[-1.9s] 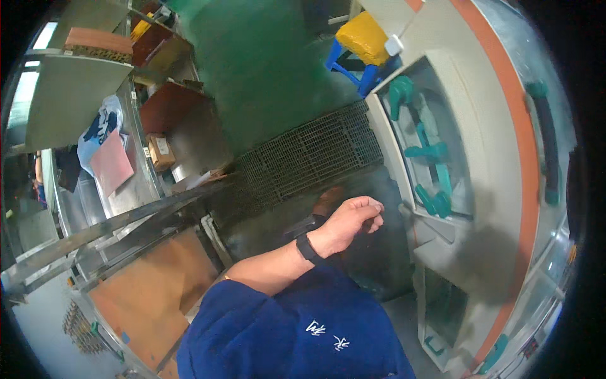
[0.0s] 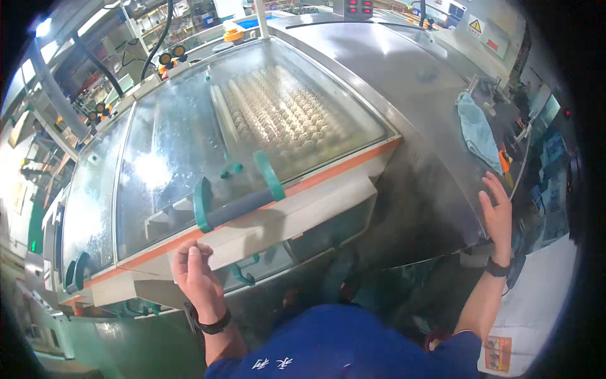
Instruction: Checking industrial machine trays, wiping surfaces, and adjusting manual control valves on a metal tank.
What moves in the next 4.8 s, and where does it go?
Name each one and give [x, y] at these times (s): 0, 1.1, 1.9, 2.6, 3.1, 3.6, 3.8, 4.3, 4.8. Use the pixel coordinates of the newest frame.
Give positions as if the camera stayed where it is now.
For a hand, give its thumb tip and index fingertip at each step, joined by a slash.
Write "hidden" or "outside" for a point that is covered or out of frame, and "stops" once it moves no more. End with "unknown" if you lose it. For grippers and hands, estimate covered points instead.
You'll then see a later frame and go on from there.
left hand: [196, 250]/[196, 242] [224, 194]/[217, 192] [233, 190]/[231, 192] stops
right hand: [486, 194]/[487, 179] [471, 191]/[471, 178] [471, 151]/[471, 138] [491, 175]/[490, 164] [488, 179]/[488, 171] [489, 179]/[489, 171] [488, 179]/[488, 170] [489, 179]/[489, 170] [505, 175]/[504, 165]

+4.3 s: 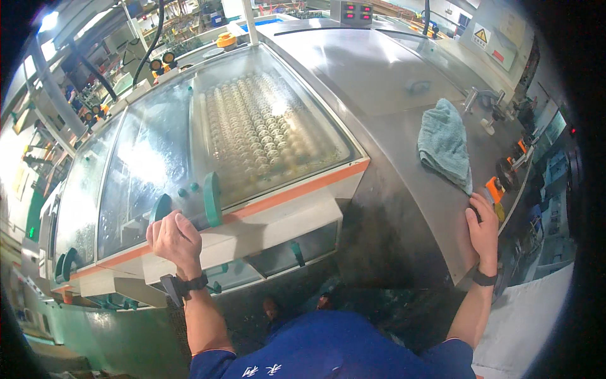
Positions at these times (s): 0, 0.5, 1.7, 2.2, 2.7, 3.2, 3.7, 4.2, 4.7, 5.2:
left hand: [178, 215]/[180, 213] [177, 215]/[179, 213] [178, 216]/[180, 214] [167, 213]/[166, 213] [173, 213]/[175, 216] [178, 218]/[183, 220] stops
right hand: [473, 212]/[474, 200] [493, 207]/[494, 196] [531, 158]/[537, 149] [516, 150]/[513, 142] [517, 157]/[514, 155] stops

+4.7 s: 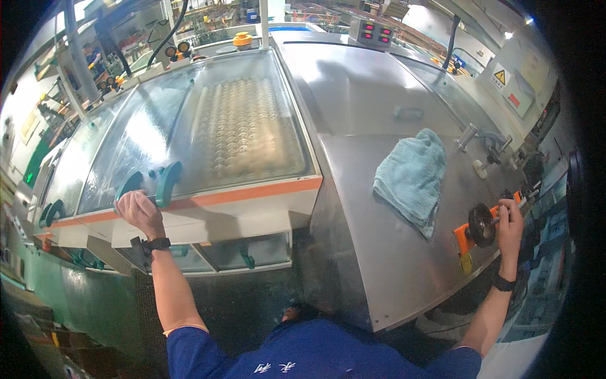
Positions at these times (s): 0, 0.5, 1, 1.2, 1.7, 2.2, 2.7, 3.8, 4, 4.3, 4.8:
right hand: [504, 206]/[501, 204] [503, 208]/[500, 207] [505, 211]/[502, 210] [505, 216]/[503, 210] [490, 232]/[490, 217] [483, 201]/[485, 197] [485, 203]/[486, 203] [492, 217]/[492, 219] [495, 207]/[496, 209] [496, 210]/[497, 211] [491, 199]/[491, 201]

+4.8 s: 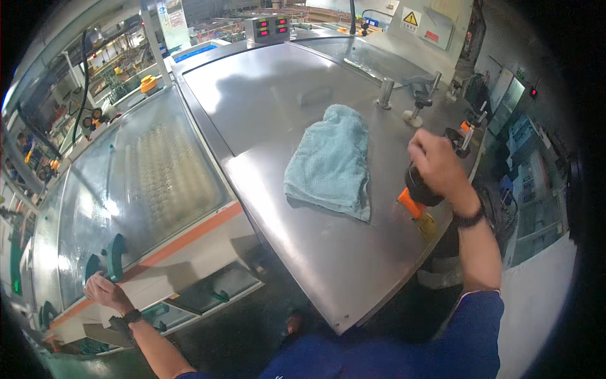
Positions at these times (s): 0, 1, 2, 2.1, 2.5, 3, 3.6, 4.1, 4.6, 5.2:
left hand: [96, 277]/[99, 276] [352, 300]/[325, 283] [358, 286]/[328, 267] [357, 286]/[327, 268] [363, 285]/[330, 270] [367, 282]/[330, 267] [367, 284]/[328, 269] [349, 300]/[314, 296] [445, 207]/[437, 202] [444, 197]/[433, 194]
right hand: [426, 150]/[427, 151] [467, 128]/[462, 135] [462, 107]/[459, 114] [460, 109]/[456, 111] [457, 115]/[454, 113] [465, 122]/[464, 127] [471, 113]/[472, 124] [471, 109]/[465, 106] [476, 113]/[475, 115] [469, 103]/[466, 97]

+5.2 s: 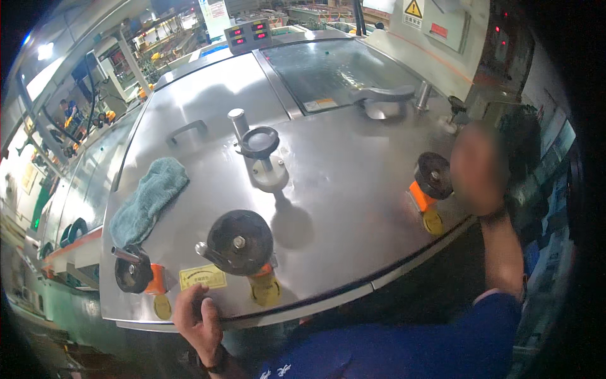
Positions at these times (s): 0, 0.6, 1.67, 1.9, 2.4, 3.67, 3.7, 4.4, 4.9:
left hand: [207, 302]/[200, 290] [210, 260]/[203, 221] [197, 205]/[186, 205] [193, 273]/[161, 254] [225, 298]/[207, 282] [215, 284]/[207, 276] [215, 284]/[207, 275] [214, 290]/[208, 282] [222, 285]/[217, 279]
right hand: [446, 146]/[440, 133] [468, 140]/[467, 156] [453, 140]/[453, 152] [463, 127]/[459, 135] [478, 127]/[468, 128] [497, 127]/[491, 124] [502, 132]/[496, 131] [502, 135]/[500, 141] [489, 107]/[488, 115]

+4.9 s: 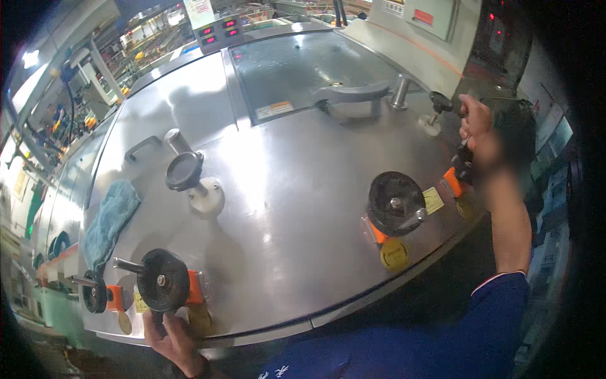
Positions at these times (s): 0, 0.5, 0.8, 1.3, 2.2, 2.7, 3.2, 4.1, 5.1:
black handwheel with metal crank: [396, 204] [396, 204] [396, 204] [396, 204] [396, 204] [400, 204] [396, 205] [403, 196] [399, 192]
black handwheel with metal crank: [464, 164] [468, 171] [470, 164] [467, 165] [469, 163] [460, 176] [460, 176] hidden [467, 164]
left hand: [165, 311]/[162, 304] [160, 321]/[161, 312] [159, 320]/[158, 310] [166, 321]/[164, 312] [175, 321]/[172, 313] [173, 324]/[170, 315] [174, 325]/[173, 317] [168, 324]/[167, 313] [161, 314]/[163, 308]
right hand: [479, 105]/[477, 115] [498, 137]/[495, 134] [489, 113]/[488, 123] [501, 135]/[501, 148] [466, 101]/[463, 111] [454, 188]/[434, 203] [416, 185]/[416, 207] [452, 140]/[443, 145] [459, 138]/[461, 139]

